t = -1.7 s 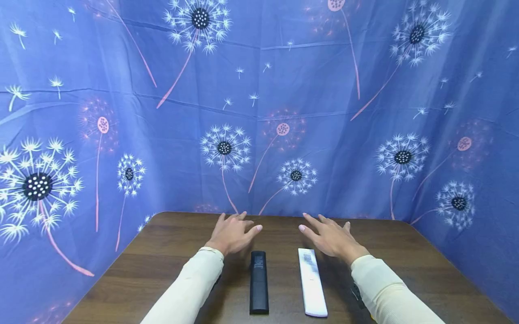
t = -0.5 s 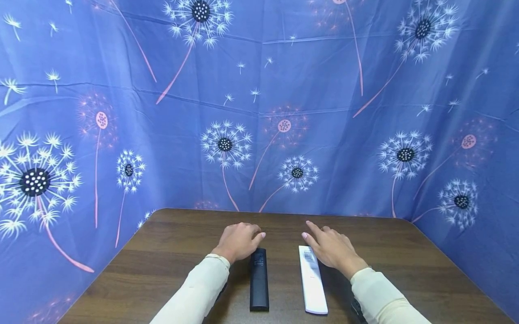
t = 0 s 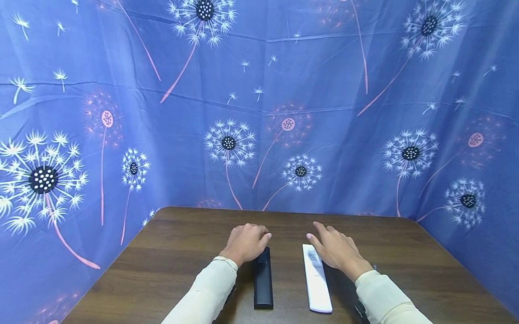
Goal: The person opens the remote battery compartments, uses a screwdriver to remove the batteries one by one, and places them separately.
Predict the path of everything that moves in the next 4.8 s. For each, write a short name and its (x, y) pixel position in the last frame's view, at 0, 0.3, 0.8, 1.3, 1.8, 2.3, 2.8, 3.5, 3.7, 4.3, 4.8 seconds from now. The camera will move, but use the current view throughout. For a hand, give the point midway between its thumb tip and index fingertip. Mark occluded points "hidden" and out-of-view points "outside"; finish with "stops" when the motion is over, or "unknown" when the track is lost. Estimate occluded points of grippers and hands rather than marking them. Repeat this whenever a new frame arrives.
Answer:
left hand: (274, 235) (280, 237) (286, 241) (296, 247) (303, 252) (315, 256) (316, 258) (317, 259) (317, 260) (318, 262) (319, 265)
right hand: (317, 230) (318, 232) (316, 236) (317, 246) (316, 251) (319, 255) (324, 254) (325, 256) (325, 257) (323, 262) (324, 263)

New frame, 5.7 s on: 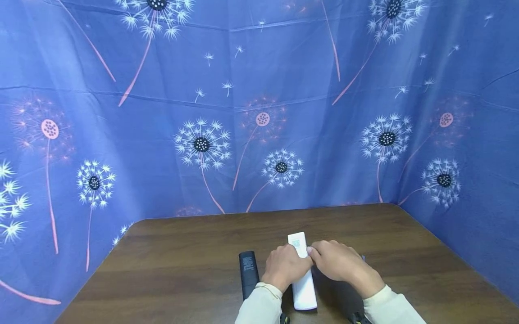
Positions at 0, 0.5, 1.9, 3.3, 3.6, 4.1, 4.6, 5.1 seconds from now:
white remote control: (302, 273) (300, 258) (304, 247) (287, 248) stops
left hand: (311, 266) (304, 248) (301, 230) (284, 223) stops
right hand: (317, 258) (304, 256) (308, 249) (298, 254) stops

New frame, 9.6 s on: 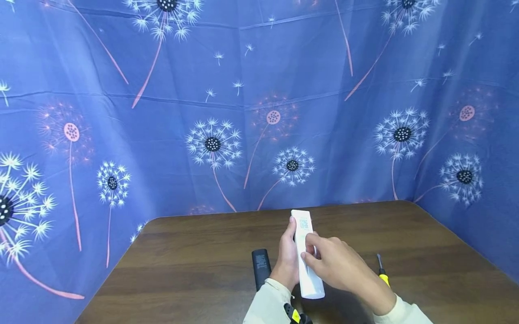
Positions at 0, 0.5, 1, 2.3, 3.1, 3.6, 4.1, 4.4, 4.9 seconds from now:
white battery cover: (310, 274) (311, 273) (312, 270) (313, 270) (314, 266) (316, 263) (319, 260) (321, 259) (326, 260)
right hand: (313, 258) (312, 257) (314, 259) (311, 257) (315, 252) (317, 250) (320, 246) (323, 245) (328, 248)

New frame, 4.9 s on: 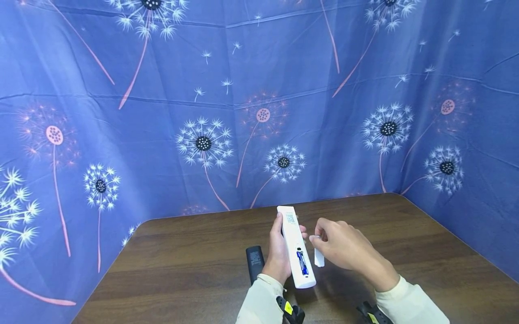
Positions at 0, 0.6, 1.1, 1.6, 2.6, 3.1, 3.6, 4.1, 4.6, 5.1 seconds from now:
white battery cover: (319, 253) (324, 253) (326, 255) (337, 268) (340, 275) stops
right hand: (320, 241) (326, 243) (328, 245) (335, 257) (338, 264) (338, 264) (338, 264) (337, 261) (339, 259) (343, 257)

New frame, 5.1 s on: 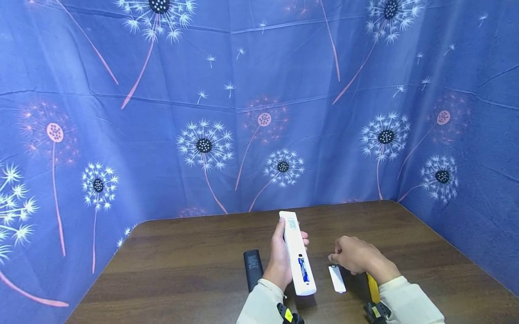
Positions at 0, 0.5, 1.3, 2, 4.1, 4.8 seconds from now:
yellow-handled screwdriver: (373, 285) (373, 285) (373, 285) (373, 285) (358, 254) (355, 241)
right hand: (341, 262) (341, 262) (360, 258) (374, 266) (365, 258) (357, 247)

